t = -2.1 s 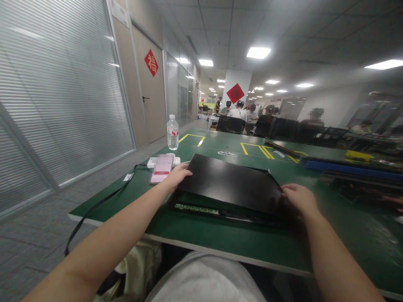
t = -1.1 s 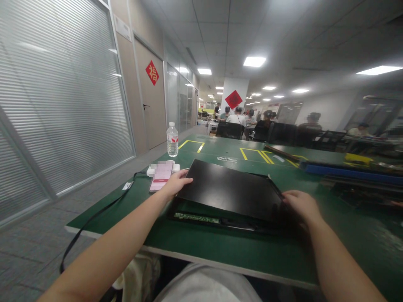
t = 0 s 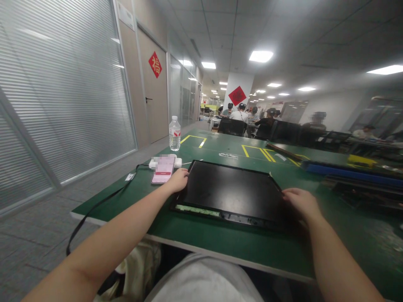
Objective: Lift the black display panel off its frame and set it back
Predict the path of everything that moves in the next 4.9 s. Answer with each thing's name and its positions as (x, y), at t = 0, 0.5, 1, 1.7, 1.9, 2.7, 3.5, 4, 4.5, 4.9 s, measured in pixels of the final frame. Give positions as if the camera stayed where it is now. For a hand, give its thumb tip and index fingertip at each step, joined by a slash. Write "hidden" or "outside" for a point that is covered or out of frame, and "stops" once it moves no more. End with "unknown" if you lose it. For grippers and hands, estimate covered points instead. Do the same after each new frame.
left hand: (189, 179)/(192, 180) (187, 180)/(193, 180) (188, 179)/(192, 181) (193, 182)/(194, 174) (197, 189)/(198, 178) (188, 208)/(202, 187) (194, 198)/(201, 184) (185, 180)/(191, 179) stops
right hand: (287, 194)/(282, 193) (287, 194)/(283, 194) (287, 194)/(282, 194) (286, 196)/(281, 195) (284, 195)/(279, 193) (276, 198)/(269, 193) (276, 197)/(270, 194) (287, 201)/(280, 196) stops

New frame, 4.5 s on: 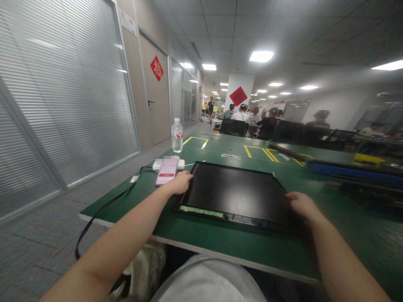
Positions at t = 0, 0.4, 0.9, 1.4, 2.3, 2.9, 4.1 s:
left hand: (187, 183)/(194, 179) (187, 182)/(194, 179) (189, 180)/(195, 175) (193, 178)/(196, 168) (198, 178)/(197, 168) (198, 178)/(197, 169) (199, 173)/(197, 163)

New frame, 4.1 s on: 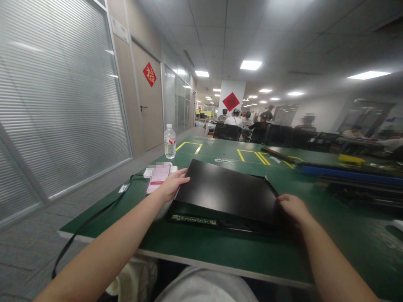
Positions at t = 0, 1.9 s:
black display panel: (229, 191) (301, 183)
left hand: (192, 180)/(190, 169) (192, 189)/(193, 182)
right hand: (281, 204)/(276, 201) (318, 192)/(327, 192)

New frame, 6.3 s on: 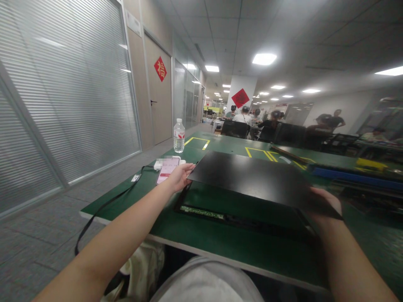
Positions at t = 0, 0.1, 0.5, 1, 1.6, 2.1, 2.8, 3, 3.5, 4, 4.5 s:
black display panel: (252, 177) (250, 179) (243, 177) (232, 178) (239, 181) (235, 180) (237, 186) stops
left hand: (193, 165)/(196, 165) (195, 167)/(199, 167) (195, 165)/(196, 163) (192, 165)/(192, 160) (201, 173)/(197, 167) (198, 171)/(196, 166) (198, 175)/(197, 172) (198, 176)/(198, 174) stops

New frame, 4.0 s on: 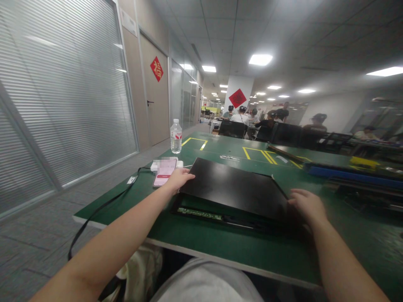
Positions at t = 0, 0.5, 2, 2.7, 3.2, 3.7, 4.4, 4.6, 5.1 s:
right hand: (293, 196)/(290, 193) (293, 196)/(290, 193) (289, 196)/(285, 196) (287, 195)/(284, 197) (289, 195)/(286, 196) (284, 196)/(281, 197) (290, 196)/(286, 197) stops

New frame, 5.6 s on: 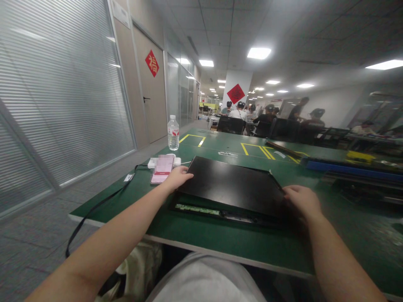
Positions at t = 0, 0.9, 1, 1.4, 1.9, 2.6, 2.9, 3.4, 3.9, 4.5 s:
left hand: (196, 177)/(193, 173) (196, 176)/(193, 172) (196, 176)/(193, 173) (195, 176)/(193, 172) (195, 176)/(193, 172) (196, 175)/(193, 171) (197, 173)/(194, 170) (192, 179)/(190, 178) (192, 182)/(188, 183) (184, 181)/(191, 182)

